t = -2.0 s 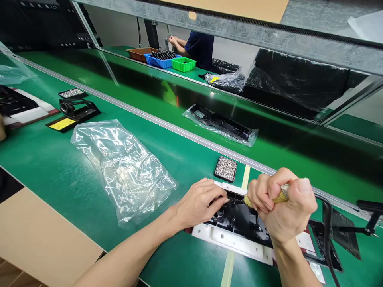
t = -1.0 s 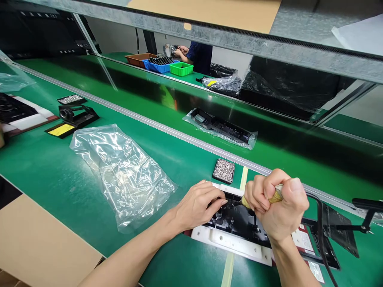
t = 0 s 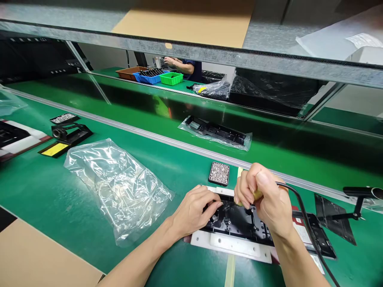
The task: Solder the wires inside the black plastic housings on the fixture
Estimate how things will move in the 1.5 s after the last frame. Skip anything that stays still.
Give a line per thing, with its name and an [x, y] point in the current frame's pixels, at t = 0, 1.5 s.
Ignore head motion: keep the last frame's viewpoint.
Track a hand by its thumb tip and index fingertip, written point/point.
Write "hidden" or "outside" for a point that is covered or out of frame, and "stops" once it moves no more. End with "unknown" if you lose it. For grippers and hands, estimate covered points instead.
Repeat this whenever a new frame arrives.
yellow-handled soldering iron: [256, 194] [248, 195]
right hand: [256, 174]/[254, 194] [253, 166]/[253, 194]

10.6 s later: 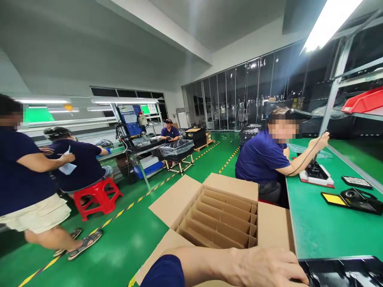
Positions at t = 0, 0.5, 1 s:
black plastic housing: [341, 273] [288, 274] [361, 283]
left hand: outside [234, 249]/[256, 273] [295, 242]/[324, 265]

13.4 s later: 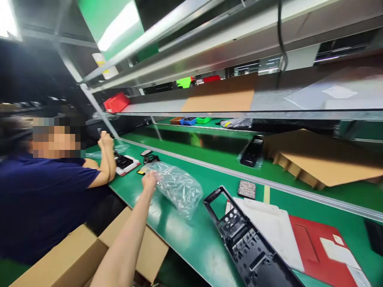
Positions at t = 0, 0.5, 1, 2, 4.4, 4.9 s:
black plastic housing: hidden [269, 242] [255, 234] [265, 241] [273, 243] [273, 243]

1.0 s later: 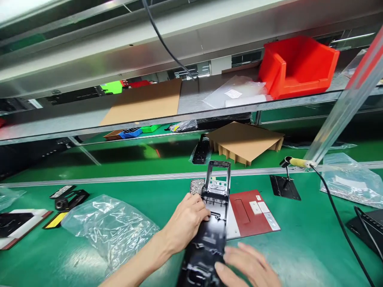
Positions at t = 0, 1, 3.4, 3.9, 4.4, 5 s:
yellow-handled soldering iron: [298, 163] [298, 163] hidden hidden hidden [249, 178]
black plastic housing: [209, 226] [223, 225] [229, 222] stops
left hand: [209, 215]/[209, 221] [215, 228]/[216, 233] [193, 194]/[196, 194] [217, 232]/[220, 234] [219, 240]/[225, 236] [221, 242]/[231, 235]
right hand: outside/[219, 253] [244, 260]/[234, 239] unknown

